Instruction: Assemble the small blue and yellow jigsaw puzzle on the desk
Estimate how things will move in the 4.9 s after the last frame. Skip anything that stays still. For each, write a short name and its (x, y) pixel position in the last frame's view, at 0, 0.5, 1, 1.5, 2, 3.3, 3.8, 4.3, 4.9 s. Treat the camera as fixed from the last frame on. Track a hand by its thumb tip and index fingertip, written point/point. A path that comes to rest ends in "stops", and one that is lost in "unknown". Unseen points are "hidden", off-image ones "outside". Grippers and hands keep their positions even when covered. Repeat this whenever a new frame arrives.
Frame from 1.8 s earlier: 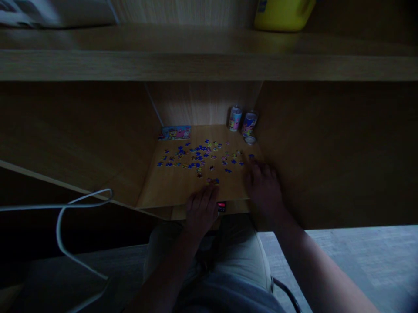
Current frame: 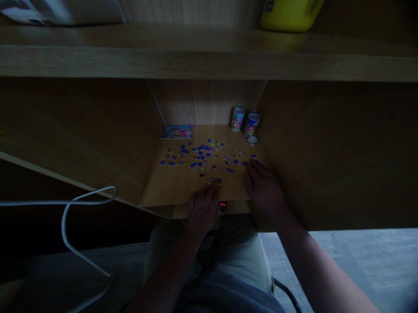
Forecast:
blue puzzle piece: (230, 170) (230, 170) (230, 170) (230, 170) (231, 173) (216, 174) (217, 177) (215, 161) (215, 161)
right hand: (248, 176)/(247, 165) (248, 176)/(247, 164) (248, 176)/(247, 165) (242, 175)/(241, 170) (233, 175)/(231, 174) (215, 180)/(210, 177) (215, 180)/(215, 182) (232, 172)/(224, 166) (226, 175)/(217, 168)

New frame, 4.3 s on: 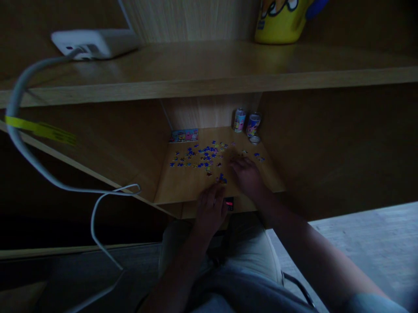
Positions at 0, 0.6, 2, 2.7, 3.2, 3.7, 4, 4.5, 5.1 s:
small section of joined puzzle pieces: (223, 181) (223, 180) (220, 164) (220, 164) (220, 164) (220, 164) (220, 164) (220, 164) hidden
yellow puzzle piece: hidden hidden hidden (227, 162) (229, 159) (230, 157) (231, 157) (229, 158) (217, 167)
yellow puzzle piece: hidden hidden hidden hidden hidden hidden (220, 149) (216, 157) (212, 163)
left hand: (223, 200)/(225, 188) (223, 190)/(226, 183) (206, 171)/(210, 165) (212, 175)/(221, 165) (218, 151)/(220, 153) (224, 151)/(222, 150) (221, 151)/(222, 152) (216, 155)/(219, 157) (216, 166)/(218, 163)
right hand: (236, 170)/(229, 165) (231, 173)/(222, 167) (248, 151)/(249, 151) (229, 163)/(227, 161) (232, 160)/(230, 159) (233, 159)/(231, 158) (233, 159)/(231, 157) (232, 160)/(229, 159) (221, 171)/(218, 165)

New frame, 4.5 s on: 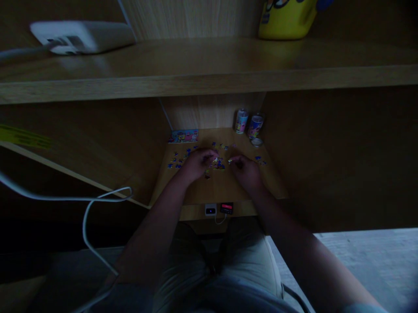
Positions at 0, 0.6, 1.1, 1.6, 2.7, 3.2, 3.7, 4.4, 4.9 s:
yellow puzzle piece: (230, 161) (217, 170) (220, 171) (215, 171) (217, 171) hidden hidden hidden hidden
left hand: (216, 158)/(219, 159) (215, 169)/(217, 166) (210, 164)/(214, 165) (207, 167)/(216, 165) (215, 174)/(214, 172) stops
right hand: (233, 163)/(230, 162) (220, 175)/(218, 168) (221, 175)/(220, 172) (215, 175)/(215, 170) (224, 173)/(219, 169) (225, 172)/(218, 171) (224, 172)/(219, 171) (224, 172)/(219, 171) (246, 160)/(241, 158)

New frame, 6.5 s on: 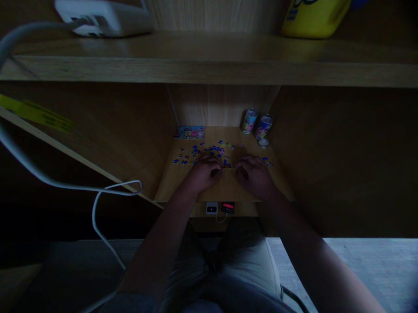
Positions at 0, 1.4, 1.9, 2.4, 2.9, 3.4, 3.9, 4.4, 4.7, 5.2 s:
left hand: (221, 171)/(223, 173) (228, 175)/(229, 177) (227, 175)/(228, 177) (226, 175)/(229, 176) (206, 157)/(209, 157) (203, 156)/(207, 156) (199, 155)/(203, 154) (200, 154)/(205, 154) (201, 154)/(207, 154) (207, 156)/(213, 155)
right hand: (239, 172)/(235, 169) (229, 175)/(232, 175) (232, 174)/(230, 171) (238, 171)/(234, 169) (258, 166)/(257, 156) (251, 167)/(249, 157) (249, 166)/(247, 159) (237, 152)/(235, 151) (224, 145)/(226, 144) (228, 146)/(225, 142)

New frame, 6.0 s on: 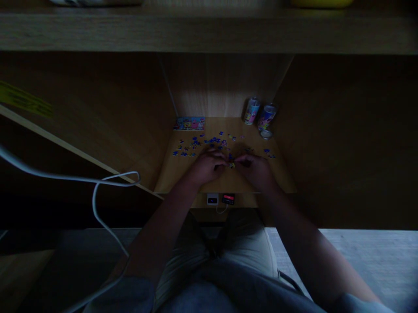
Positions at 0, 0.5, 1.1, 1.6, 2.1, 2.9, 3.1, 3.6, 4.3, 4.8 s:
left hand: (224, 165)/(230, 169) (223, 167)/(229, 170) (210, 154)/(218, 150) (199, 151)/(206, 153) (205, 159)/(210, 158) (208, 161)/(210, 158) (189, 150)/(192, 144) (208, 160)/(211, 161) (217, 168)/(217, 169) (214, 165)/(215, 168)
right hand: (236, 163)/(235, 163) (236, 165)/(235, 166) (253, 151)/(254, 152) (246, 152)/(245, 155) (240, 158)/(238, 158) (240, 159)/(237, 159) (239, 159)/(237, 159) (234, 165)/(233, 166) stops

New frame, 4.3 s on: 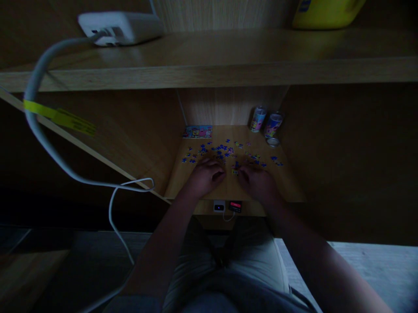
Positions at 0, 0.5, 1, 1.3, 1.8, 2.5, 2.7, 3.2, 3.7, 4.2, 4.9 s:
right hand: (239, 173)/(240, 173) (239, 174)/(239, 173) (239, 173)/(238, 172) (250, 167)/(249, 164) (271, 165)/(273, 166) (266, 164)/(264, 161) (266, 165)/(264, 159) (282, 169)/(282, 159) (273, 170)/(273, 159) (258, 169)/(256, 154) (261, 169)/(263, 153)

